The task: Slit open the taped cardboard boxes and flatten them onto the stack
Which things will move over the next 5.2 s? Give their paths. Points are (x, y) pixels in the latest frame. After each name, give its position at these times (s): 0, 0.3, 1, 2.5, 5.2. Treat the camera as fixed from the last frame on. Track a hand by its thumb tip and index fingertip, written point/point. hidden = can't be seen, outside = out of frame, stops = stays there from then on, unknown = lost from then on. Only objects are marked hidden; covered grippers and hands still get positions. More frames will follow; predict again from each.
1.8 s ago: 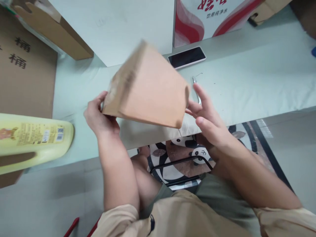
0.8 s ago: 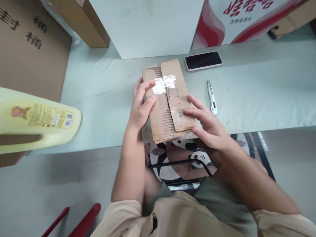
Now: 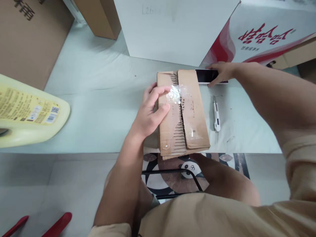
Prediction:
brown cardboard box with torn, taped seam: (183, 113) (182, 112) (183, 112) (195, 124) (181, 97)
white utility knife: (216, 115) (216, 115) (216, 115) (240, 132) (222, 105)
left hand: (167, 105)/(171, 92) (166, 105)/(170, 91) (167, 106)/(171, 92) (188, 123)/(183, 105) (144, 99)/(144, 101)

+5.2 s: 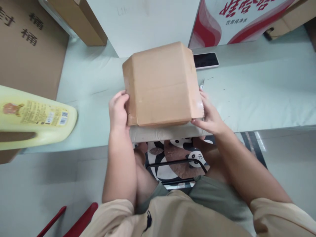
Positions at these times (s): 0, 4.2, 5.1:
brown cardboard box with torn, taped seam: (162, 86) (286, 13) (286, 13)
brown cardboard box with frayed flaps: (83, 22) (83, 22) (64, 15)
left hand: (130, 93)/(131, 96) (123, 95)/(124, 94) (84, 104)/(89, 106)
right hand: (189, 122)/(186, 96) (268, 51)/(269, 48) (64, 19)/(66, 17)

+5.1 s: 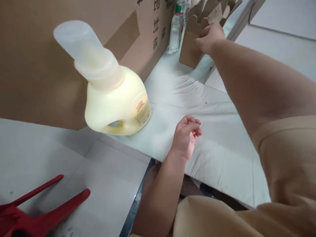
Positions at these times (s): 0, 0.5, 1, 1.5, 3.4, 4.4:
brown cardboard box with frayed flaps: (198, 38) outside hidden hidden outside outside
white utility knife: (292, 158) (292, 158) (292, 158) (292, 158) (292, 158) (274, 161)
left hand: (202, 126)/(192, 124) (180, 119)/(175, 110) (246, 136)/(255, 132) (278, 148)/(256, 128) (283, 161)/(262, 135) (259, 153)/(255, 138)
right hand: (193, 40)/(195, 38) (304, 176)/(289, 180) outside outside outside/(305, 204) (281, 177)/(276, 171)

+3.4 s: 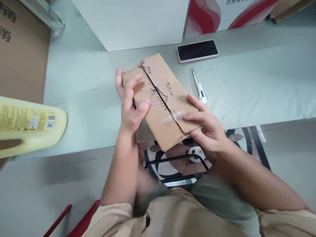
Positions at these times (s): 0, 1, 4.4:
brown cardboard box with frayed flaps: (162, 102) (163, 101) (166, 84)
white utility knife: (199, 86) (193, 94) hidden
left hand: (148, 96)/(136, 82) (143, 100)/(138, 87) (124, 107)/(135, 100)
right hand: (188, 135)/(180, 121) (198, 105)/(197, 102) (187, 116)/(191, 94)

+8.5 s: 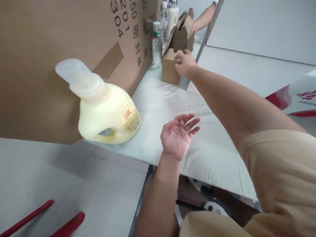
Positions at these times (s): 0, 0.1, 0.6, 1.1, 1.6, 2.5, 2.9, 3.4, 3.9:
brown cardboard box with scuffed seam: hidden (173, 69) (190, 90) (262, 149) (264, 151) (210, 141) (299, 133) (286, 139) (268, 141)
left hand: (174, 120)/(186, 118) (173, 121)/(184, 119) (156, 126)/(159, 126) (215, 128)/(221, 117) (252, 148)/(236, 133) (209, 123)/(206, 116) unknown

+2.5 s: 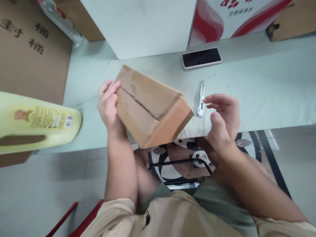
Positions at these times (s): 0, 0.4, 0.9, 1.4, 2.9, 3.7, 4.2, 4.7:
brown cardboard box with scuffed seam: (152, 107) (158, 65) (182, 77) (167, 86) (165, 85) (164, 84) (165, 82) (167, 85)
white utility knife: (201, 99) (201, 99) (201, 99) (201, 99) (201, 99) (198, 98) (235, 66) (229, 129)
right hand: (210, 114)/(207, 100) (194, 130)/(187, 102) (194, 128)/(186, 114) (186, 127)/(179, 111) (192, 121)/(182, 115) (200, 111)/(201, 96) (233, 93)/(235, 80) (220, 128)/(204, 126)

